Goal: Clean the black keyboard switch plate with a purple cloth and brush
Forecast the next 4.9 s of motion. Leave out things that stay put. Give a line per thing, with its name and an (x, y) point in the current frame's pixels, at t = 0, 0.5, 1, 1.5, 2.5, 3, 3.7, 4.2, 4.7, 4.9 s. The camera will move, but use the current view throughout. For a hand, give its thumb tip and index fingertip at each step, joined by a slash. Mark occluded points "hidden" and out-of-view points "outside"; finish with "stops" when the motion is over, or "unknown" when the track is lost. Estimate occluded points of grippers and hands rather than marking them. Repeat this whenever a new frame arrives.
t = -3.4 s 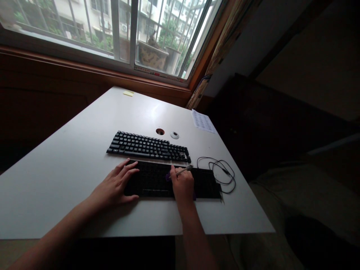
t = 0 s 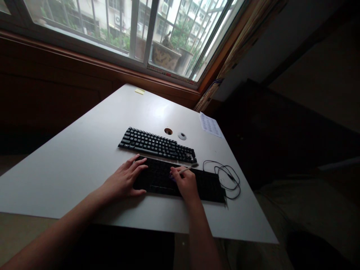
pale toothbrush: (185, 170) (189, 176) (181, 172) (182, 171) (180, 170) (183, 174) (186, 173) (179, 180) (173, 179) (174, 178)
purple cloth: (172, 176) (180, 182) (171, 179) (173, 182) (173, 182) (177, 184) (177, 185) (168, 179) (164, 175) (164, 175)
right hand: (173, 168)/(172, 174) (179, 176)/(179, 177) (172, 169)/(173, 174) (173, 170)/(172, 173) (173, 169)/(173, 173) (174, 173)/(172, 174) (177, 172)/(175, 173) (170, 175)/(168, 178) (166, 175)/(165, 178) (166, 172)/(167, 180)

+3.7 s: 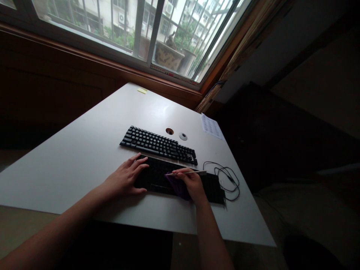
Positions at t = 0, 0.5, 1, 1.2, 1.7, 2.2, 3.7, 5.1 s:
pale toothbrush: (187, 173) (180, 179) (174, 179) (175, 178) (176, 181) (180, 174) (173, 180) (182, 164)
purple cloth: (178, 185) (169, 179) (166, 174) (165, 175) (165, 174) (169, 184) (161, 174) (168, 180)
right hand: (178, 172)/(176, 173) (172, 175)/(169, 177) (168, 174)/(166, 177) (167, 172)/(168, 179) (169, 171)/(169, 182) (171, 168)/(173, 178) (165, 172)/(162, 180) (173, 166)/(173, 170)

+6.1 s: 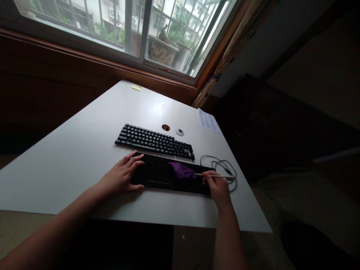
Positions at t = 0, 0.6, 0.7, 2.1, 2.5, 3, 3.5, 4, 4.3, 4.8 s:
pale toothbrush: (214, 176) (216, 185) (217, 185) (213, 180) (207, 180) (203, 176) (211, 181) (207, 184) (205, 184) (202, 181)
right hand: (204, 172)/(202, 176) (207, 177)/(205, 186) (209, 176)/(207, 186) (205, 174)/(205, 185) (196, 177)/(198, 186) (192, 178)/(192, 183) (200, 180)/(198, 184) (193, 184)/(191, 184) (190, 184)/(189, 184) (186, 183)/(185, 184)

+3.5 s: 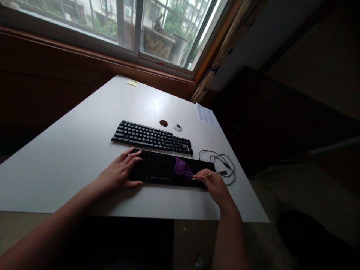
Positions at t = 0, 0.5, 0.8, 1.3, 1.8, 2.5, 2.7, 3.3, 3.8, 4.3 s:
pale toothbrush: (209, 175) (206, 178) (204, 178) (201, 176) (183, 176) (195, 178) (185, 172) (187, 176) (182, 175) (181, 171)
purple cloth: (182, 168) (181, 167) (181, 167) (180, 167) (175, 166) (179, 167) (177, 165) stops
right hand: (199, 175)/(196, 179) (192, 178)/(190, 179) (189, 179)/(187, 179) (185, 177)/(183, 179) (168, 178)/(167, 178) (180, 178)/(178, 179) (172, 175)/(171, 177) (171, 174)/(172, 179) (170, 168)/(171, 179) (169, 168)/(170, 178)

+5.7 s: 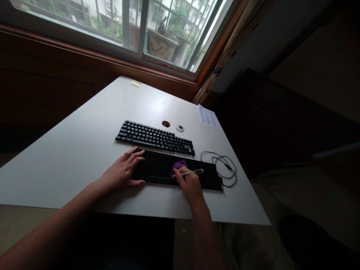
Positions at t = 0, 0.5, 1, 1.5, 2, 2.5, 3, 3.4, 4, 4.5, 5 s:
pale toothbrush: (188, 173) (189, 173) (189, 172) (192, 171) (199, 171) (196, 172) (195, 172) (193, 168) (188, 165) (191, 172) (195, 171)
right hand: (175, 170)/(176, 179) (176, 168)/(176, 177) (176, 168)/(177, 177) (180, 166)/(179, 175) (185, 165)/(185, 176) (183, 168)/(182, 176) (182, 168)/(182, 177) (180, 163)/(180, 171) (177, 163)/(178, 171) (175, 171)/(175, 175) (180, 170)/(180, 175)

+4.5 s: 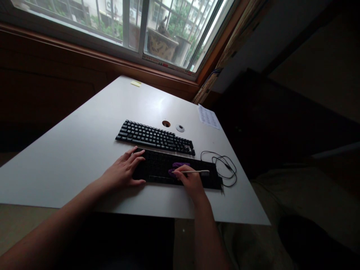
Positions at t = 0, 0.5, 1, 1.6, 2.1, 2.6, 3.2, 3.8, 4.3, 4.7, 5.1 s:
pale toothbrush: (191, 172) (195, 171) (209, 173) (201, 174) (209, 173) (196, 166) (195, 163) (194, 163) (195, 169) (189, 166) (189, 166)
purple cloth: (177, 167) (179, 170) (186, 172) (182, 170) (185, 170) (181, 168) (179, 169) (179, 168) (180, 167) (176, 167) (175, 168)
right hand: (175, 170)/(175, 174) (180, 170)/(180, 175) (192, 170)/(193, 176) (187, 171)/(186, 176) (194, 168)/(193, 173) (182, 163)/(182, 168) (181, 160)/(181, 167) (182, 162)/(182, 169) (182, 164)/(181, 171) (178, 162)/(177, 167) (177, 162)/(176, 168)

